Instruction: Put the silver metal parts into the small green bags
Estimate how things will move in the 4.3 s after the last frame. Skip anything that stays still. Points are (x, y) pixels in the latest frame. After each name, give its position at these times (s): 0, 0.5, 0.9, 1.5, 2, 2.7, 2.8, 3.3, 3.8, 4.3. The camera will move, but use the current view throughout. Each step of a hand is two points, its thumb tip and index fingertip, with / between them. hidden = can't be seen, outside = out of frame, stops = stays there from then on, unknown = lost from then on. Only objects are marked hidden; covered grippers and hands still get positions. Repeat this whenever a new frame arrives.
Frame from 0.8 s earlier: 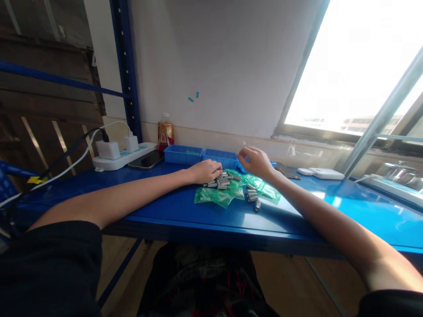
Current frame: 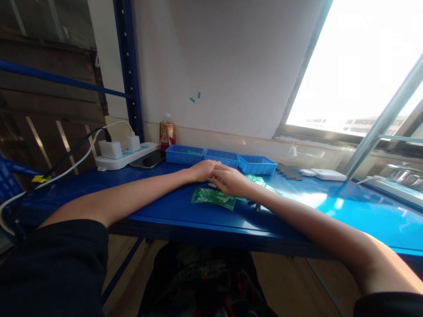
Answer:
right hand: (211, 181)/(209, 180) (225, 166)/(225, 169) (226, 165)/(225, 169) (228, 162)/(230, 170) (228, 163)/(227, 166) (227, 164)/(226, 165) (226, 164)/(226, 166) (227, 168)/(226, 164) (228, 168)/(226, 166) (226, 166)/(227, 169)

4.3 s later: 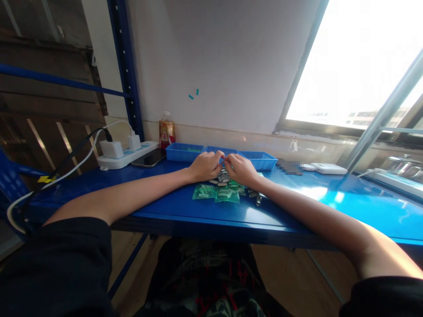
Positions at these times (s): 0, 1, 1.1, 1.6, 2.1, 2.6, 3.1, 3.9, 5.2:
left hand: (221, 165)/(223, 159) (223, 164)/(223, 160) (223, 164)/(223, 160) (220, 163)/(219, 162) (213, 160)/(215, 159) (202, 169)/(206, 168) (203, 171)/(203, 170) (220, 171)/(219, 174) (218, 171)/(219, 165)
right hand: (226, 163)/(227, 166) (227, 161)/(228, 164) (227, 161)/(229, 165) (225, 165)/(224, 165) (222, 172)/(220, 171) (227, 163)/(222, 161) (253, 152)/(254, 147) (223, 170)/(219, 168) (223, 167)/(222, 167)

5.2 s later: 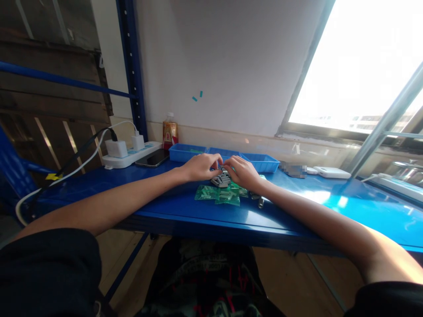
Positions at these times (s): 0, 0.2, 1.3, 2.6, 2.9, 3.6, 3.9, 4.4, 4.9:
left hand: (220, 172)/(221, 166) (219, 170)/(220, 167) (224, 166)/(223, 169) (223, 166)/(222, 172) (219, 158)/(218, 167) (223, 162)/(220, 169) stops

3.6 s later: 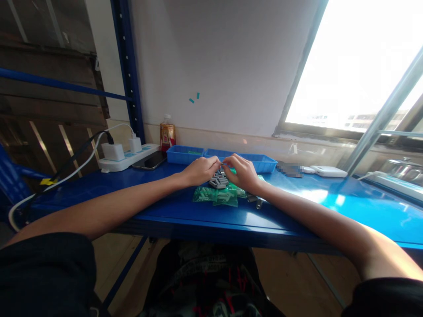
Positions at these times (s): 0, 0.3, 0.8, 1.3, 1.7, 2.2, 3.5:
left hand: (221, 163)/(218, 170) (221, 167)/(222, 162) (220, 165)/(221, 165) (221, 165)/(220, 163) (221, 164)/(221, 165) (205, 171)/(209, 172) (203, 173)/(202, 172)
right hand: (224, 166)/(224, 165) (225, 165)/(225, 164) (224, 167)/(223, 165) (224, 167)/(223, 163) (224, 166)/(223, 164) (252, 146)/(252, 146) (225, 171)/(227, 166)

